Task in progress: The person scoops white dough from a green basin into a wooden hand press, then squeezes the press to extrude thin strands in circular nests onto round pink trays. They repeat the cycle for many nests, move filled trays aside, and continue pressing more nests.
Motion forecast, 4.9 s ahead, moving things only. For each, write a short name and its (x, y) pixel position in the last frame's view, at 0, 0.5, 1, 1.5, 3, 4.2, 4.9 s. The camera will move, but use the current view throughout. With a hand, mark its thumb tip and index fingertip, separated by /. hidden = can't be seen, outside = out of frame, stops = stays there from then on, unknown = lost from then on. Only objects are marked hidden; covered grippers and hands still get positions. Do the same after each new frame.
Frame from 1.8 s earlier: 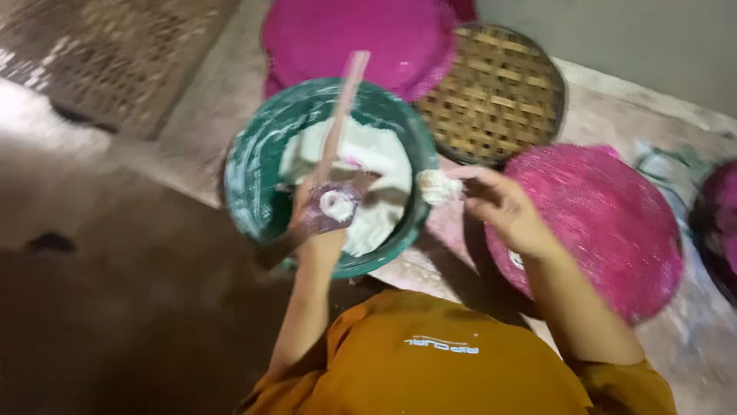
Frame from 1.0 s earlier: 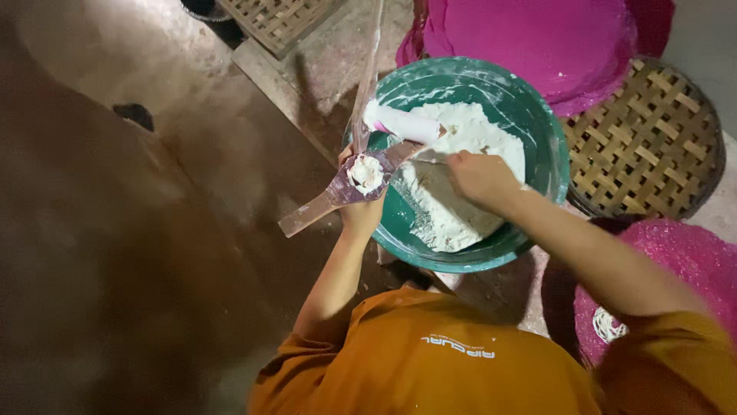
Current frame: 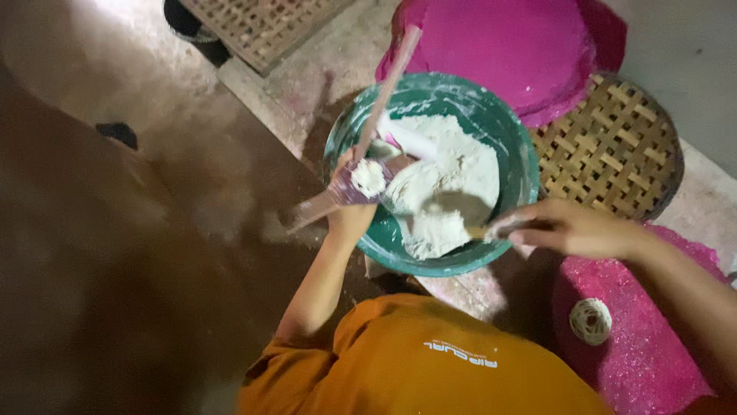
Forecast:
wooden hand press: (366, 179) (416, 194) (419, 180) (401, 169) (432, 145) (714, 342) (653, 287)
flat wooden spatula: (481, 232) (469, 215) (454, 194) (454, 173) hidden (479, 199) (479, 199)
left hand: (382, 177)/(366, 151) (430, 213)/(431, 182) (439, 203)/(438, 171) (423, 180)/(418, 137) (427, 174)/(439, 172) (652, 251)/outside (587, 194)/(599, 205)
right hand: (511, 241)/(487, 232) (468, 218)/(461, 205) (483, 192)/(478, 181) (514, 182)/(495, 170) (511, 180)/(527, 130) (727, 390)/(672, 395) (682, 323)/(663, 359)

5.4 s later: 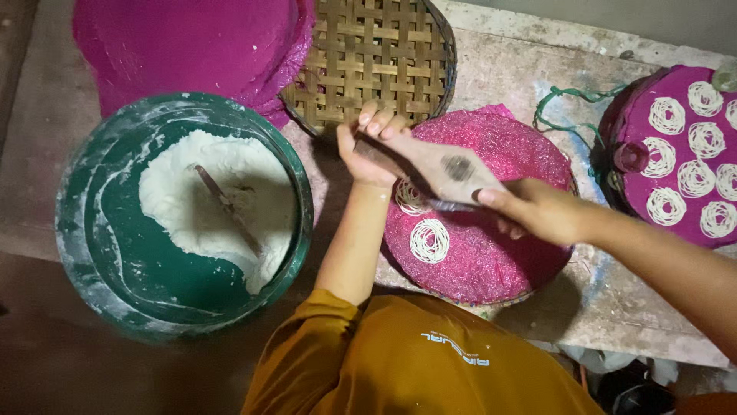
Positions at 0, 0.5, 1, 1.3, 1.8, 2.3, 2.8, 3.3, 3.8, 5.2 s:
wooden hand press: (447, 173) (445, 158) (474, 149) (467, 164) (460, 127) (473, 116) (474, 115) (511, 108) (503, 111) (537, 85)
left hand: (343, 120)/(362, 126) (377, 123)/(409, 146) (393, 190)/(388, 156) (349, 97)/(393, 93) (369, 65)/(382, 82) (379, 53)/(392, 70) (415, 98)/(436, 111) (415, 135)/(415, 103) (411, 28)/(434, 59) (466, 78)/(471, 84)
right hand: (482, 192)/(495, 219) (481, 181)/(478, 192) (508, 174)/(497, 191) (509, 172)/(493, 210) (493, 141)/(507, 172) (502, 135)/(519, 166) (501, 137)/(507, 158) (539, 134)/(532, 163) (531, 131)/(534, 151) (565, 114)/(563, 132)

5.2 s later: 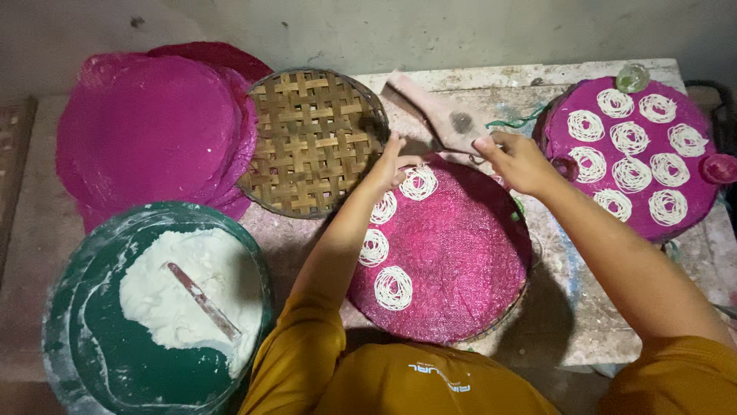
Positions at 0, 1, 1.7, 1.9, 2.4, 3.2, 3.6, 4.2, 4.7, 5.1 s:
wooden hand press: (453, 124) outside (184, 307) (113, 323) (128, 310) (94, 335) (116, 332) (99, 377) (96, 380) (91, 373)
flat wooden spatula: (204, 301) (204, 301) (204, 301) (204, 301) (204, 301) (204, 301) (194, 284) (176, 253) (208, 326) (223, 327)
small lump of white dough: hidden hidden (207, 257) (135, 285) (91, 273) (92, 273) (79, 363) (102, 379) (99, 380) (93, 375)
left hand: (395, 130)/(407, 133) outside (196, 335)/(212, 326) (148, 322)/(126, 313) (148, 345)/(158, 326) (120, 320)/(100, 310) (152, 315)/(89, 309) (110, 352)/(62, 359) (110, 353)/(55, 364) (107, 350)/(48, 358)
right hand: (480, 143)/(488, 157) outside (175, 250)/(121, 254) (151, 295)/(122, 269) (102, 266)/(83, 264) (105, 265)/(78, 266) (125, 338)/(65, 360) (213, 238)/(219, 227) (244, 301)/(249, 290) (254, 299)/(254, 295)

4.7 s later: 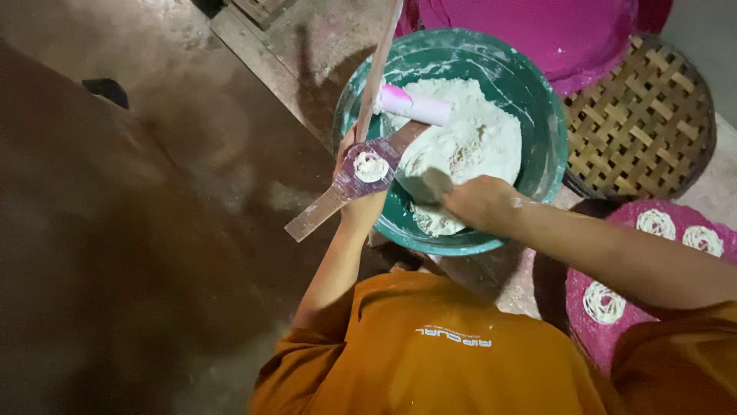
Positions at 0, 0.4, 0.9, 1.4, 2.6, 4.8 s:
wooden hand press: (368, 165) (373, 158) (439, 173) (435, 157) (408, 111) (557, 206)
flat wooden spatula: (435, 202) (489, 222) (484, 195) (479, 160) (483, 142) hidden
left hand: (390, 156)/(365, 128) (393, 152)/(369, 120) (458, 190)/(459, 154) (453, 174)/(458, 134) (418, 109)/(405, 62) (535, 245)/(553, 231)
right hand: (462, 208)/(467, 203) (512, 224)/(502, 218) (483, 196)/(479, 187) (527, 165)/(522, 158) (503, 151)/(496, 150) (567, 199)/(572, 149)

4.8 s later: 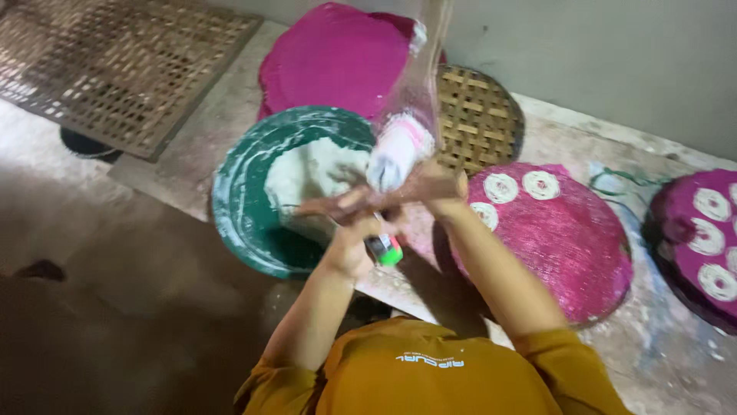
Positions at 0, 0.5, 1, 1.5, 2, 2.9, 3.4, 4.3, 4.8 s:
wooden hand press: (386, 190) (519, 285) (568, 278) outside (639, 286) (527, 246) (535, 244) (558, 231) (575, 238)
round tray with pink mesh liner: (541, 242) (541, 242) (541, 242) (535, 250) (531, 254) (549, 248) stops
left hand: (381, 224)/(393, 209) (511, 309)/(510, 284) (532, 289)/(534, 260) (453, 282)/(444, 251) (456, 206)/(465, 196) (453, 180)/(469, 184) (462, 176)/(478, 180) (480, 245)/(479, 224) (488, 157)/(524, 162)
right hand: (384, 181)/(384, 149) (588, 328)/(621, 298) (601, 367)/(576, 294) (685, 362)/(715, 308) (640, 346)/(621, 312) (560, 268)/(563, 312) (566, 266)/(568, 312) (591, 255)/(576, 277) (606, 258)/(584, 297)

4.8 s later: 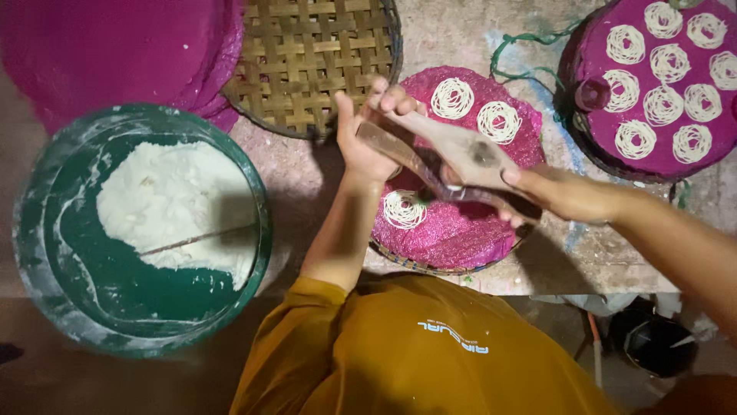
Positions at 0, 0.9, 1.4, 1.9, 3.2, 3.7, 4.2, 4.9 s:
wooden hand press: (466, 165) (458, 142) (465, 130) (503, 128) (499, 100) (499, 91) (493, 170) (469, 219)
left hand: (332, 96)/(377, 90) (349, 76)/(371, 93) (400, 109)/(421, 125) (413, 111)/(426, 102) (399, 25)/(424, 49) (434, 97)/(441, 96) (382, 116)/(427, 104) (371, 158)/(392, 178)
right hand: (505, 173)/(495, 214) (486, 154)/(507, 186) (497, 147)/(501, 167) (541, 150)/(524, 185) (534, 116)/(544, 142) (533, 111)/(540, 138) (543, 184)/(532, 218) (502, 236)/(507, 230)

